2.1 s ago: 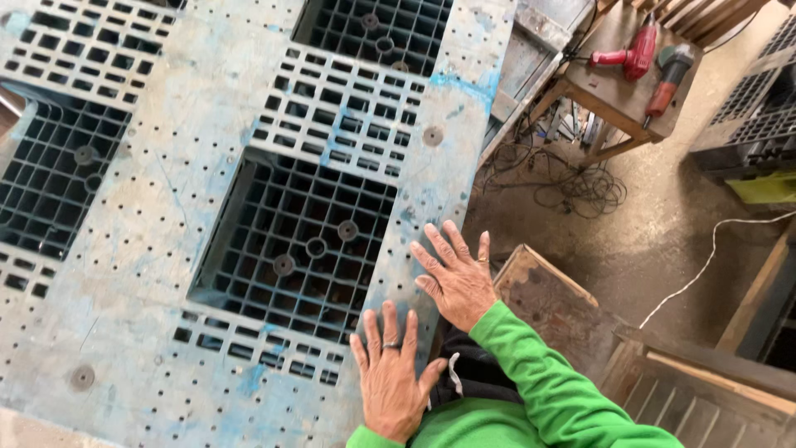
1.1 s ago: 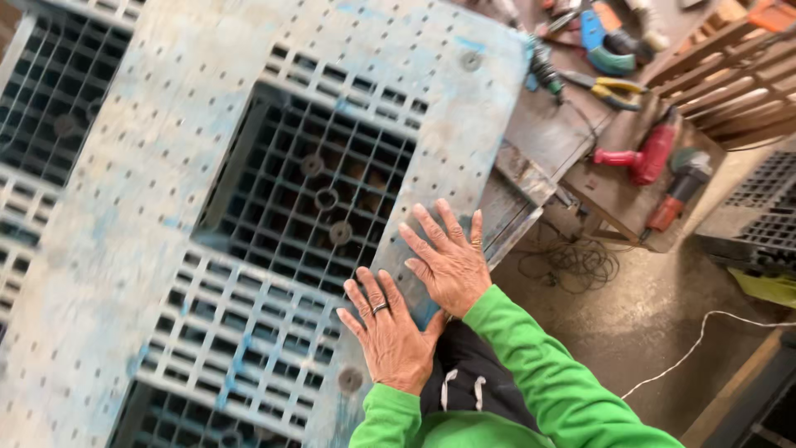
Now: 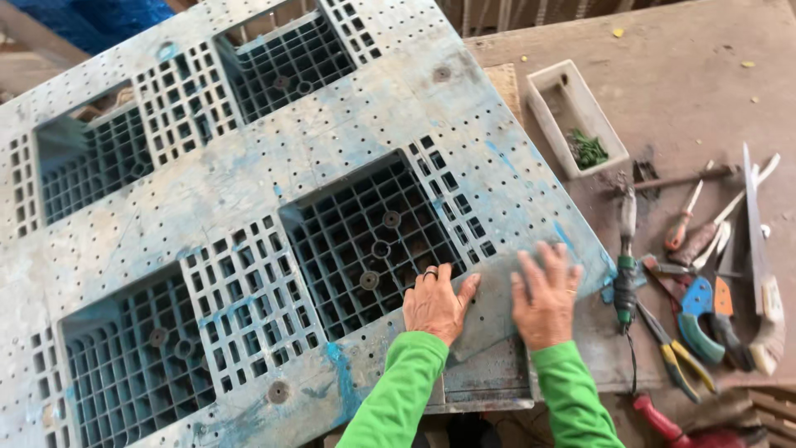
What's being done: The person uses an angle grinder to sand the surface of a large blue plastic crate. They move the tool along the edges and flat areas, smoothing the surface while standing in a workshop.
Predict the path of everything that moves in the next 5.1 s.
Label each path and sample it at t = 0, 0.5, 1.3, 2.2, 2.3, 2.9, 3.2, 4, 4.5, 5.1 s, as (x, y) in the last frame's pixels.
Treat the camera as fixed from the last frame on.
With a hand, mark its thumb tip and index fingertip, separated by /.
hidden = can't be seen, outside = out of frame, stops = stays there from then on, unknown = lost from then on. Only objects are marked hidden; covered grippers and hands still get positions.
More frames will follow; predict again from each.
large blue plastic pallet: (236, 199) (241, 198) (290, 217) (254, 217) (262, 207) (297, 204) (332, 226) stops
left hand: (475, 280)/(448, 275) (479, 277)/(458, 290) outside outside (241, 437)/outside (347, 410)/(347, 420) (426, 420)/(420, 419) (720, 361)/(714, 358) (672, 181)/(678, 141) (552, 86)/(547, 72)
right hand: (518, 279)/(524, 255) (496, 275)/(497, 246) (411, 279)/(438, 286) (392, 291)/(418, 301) (391, 290)/(417, 301) (399, 288)/(429, 307) (448, 315)/(442, 297) (759, 357)/(764, 355) (703, 178)/(682, 156) (529, 47)/(546, 21)

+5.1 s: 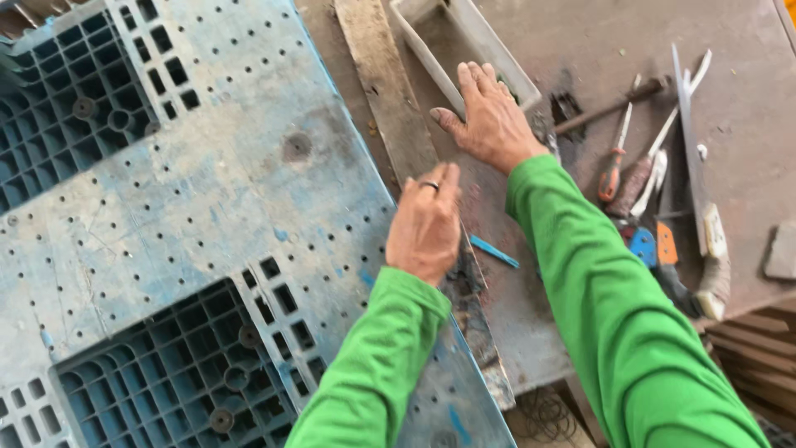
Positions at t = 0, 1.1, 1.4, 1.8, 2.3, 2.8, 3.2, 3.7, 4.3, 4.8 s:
angle grinder with green disc: (663, 422) (663, 422) (663, 422) (654, 412) outside outside outside outside outside outside
left hand: (456, 200)/(452, 171) outside/(637, 445) outside/(611, 442) outside outside outside outside outside outside outside
right hand: (437, 109)/(466, 63) outside/(637, 401) outside (647, 412)/(670, 431) outside outside outside outside outside outside

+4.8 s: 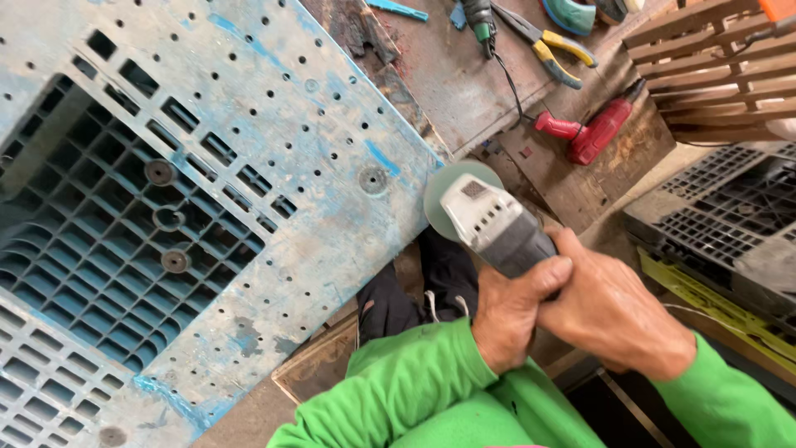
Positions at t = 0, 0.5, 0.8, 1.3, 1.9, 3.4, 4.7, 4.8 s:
angle grinder with green disc: (516, 246) (538, 240) (539, 242) (505, 259) (450, 298) (499, 263) (487, 257) (502, 250)
left hand: (562, 266)/(557, 245) (584, 254)/(573, 235) (567, 260)/(525, 231) (526, 285)/(477, 254) (462, 323)/(432, 277) (511, 293)/(475, 255) (505, 282)/(470, 250) (520, 277)/(483, 245)
right hand: (531, 287)/(543, 238) (541, 285)/(550, 224) (523, 287)/(522, 235) (470, 297)/(476, 254) (410, 324)/(429, 276) (460, 308)/(473, 256) (446, 303)/(457, 257) (464, 301)/(469, 252)

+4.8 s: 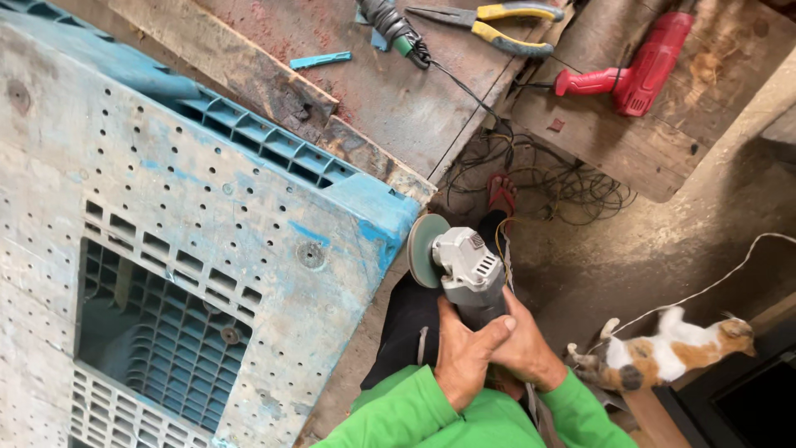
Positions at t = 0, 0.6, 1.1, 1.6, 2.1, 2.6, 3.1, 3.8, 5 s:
angle grinder with green disc: (476, 294) (500, 237) (485, 279) (453, 329) (447, 316) (456, 340) (405, 420) outside outside
left hand: (508, 320)/(471, 281) (532, 242)/(492, 211) (520, 306)/(512, 261) (467, 378)/(476, 341) (468, 358)/(485, 321) (478, 391)/(445, 327) outside/(400, 403) outside outside
right hand: (471, 344)/(478, 281) (542, 283)/(517, 237) (517, 333)/(494, 247) (476, 385)/(479, 316) (477, 379)/(483, 302) (468, 372)/(464, 318) outside/(410, 407) outside outside

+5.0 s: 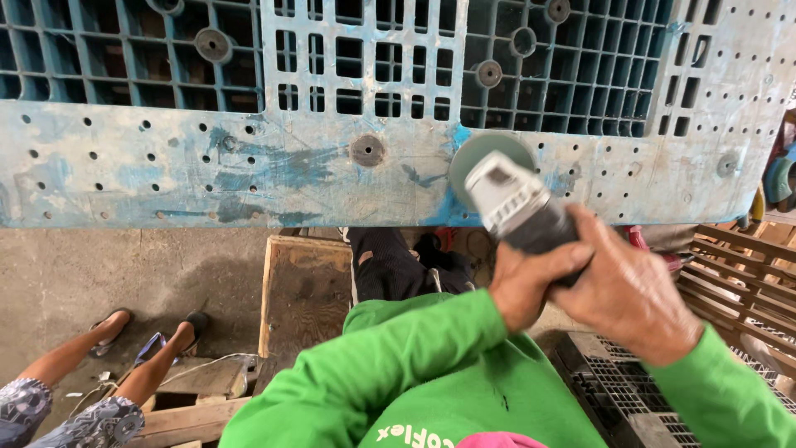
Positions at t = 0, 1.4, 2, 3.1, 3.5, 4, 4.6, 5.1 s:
angle grinder with green disc: (537, 230) (535, 207) (549, 198) (548, 192) (551, 215) (543, 239) (542, 220) (554, 178)
left hand: (582, 248)/(583, 223) (588, 231)/(582, 215) (594, 219)/(591, 196) (596, 219)/(592, 202) (598, 222)/(596, 196) (594, 263)/(591, 238) (594, 232)/(593, 217) (603, 205)/(605, 188)
right hand: (545, 278)/(571, 202) (537, 269)/(560, 200) (557, 257)/(575, 177) (572, 251)/(575, 184) (578, 260)/(578, 184) (568, 300)/(575, 218) (569, 275)/(578, 195) (567, 245)/(583, 175)

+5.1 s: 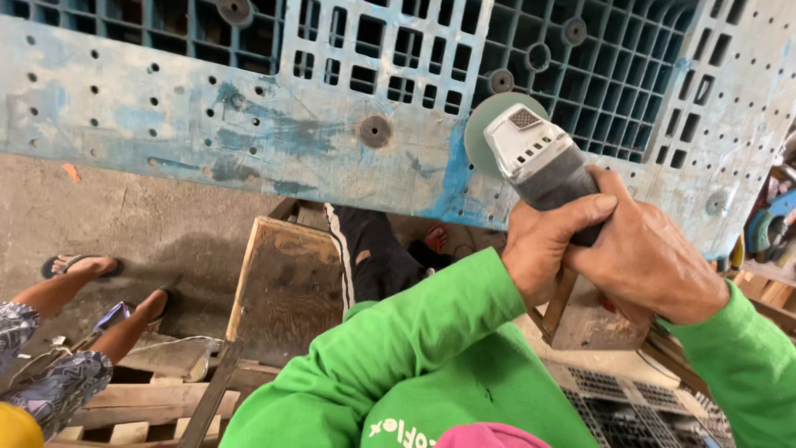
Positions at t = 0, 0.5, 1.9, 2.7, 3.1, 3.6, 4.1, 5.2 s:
angle grinder with green disc: (555, 182) (516, 274) (497, 296) (507, 292) (598, 252) (705, 253) (569, 227) (568, 212)
left hand: (599, 212)/(602, 198) (559, 302)/(559, 276) (530, 343)/(532, 294) (539, 333)/(544, 286) (625, 294)/(631, 268) (732, 286)/(743, 269) (596, 264)/(605, 245) (596, 247)/(600, 229)
right hand: (559, 249)/(583, 184) (525, 331)/(546, 248) (504, 340)/(532, 275) (506, 347)/(543, 268) (575, 313)/(633, 243) (668, 299)/(742, 255) (544, 279)/(605, 222) (541, 267)/(607, 212)

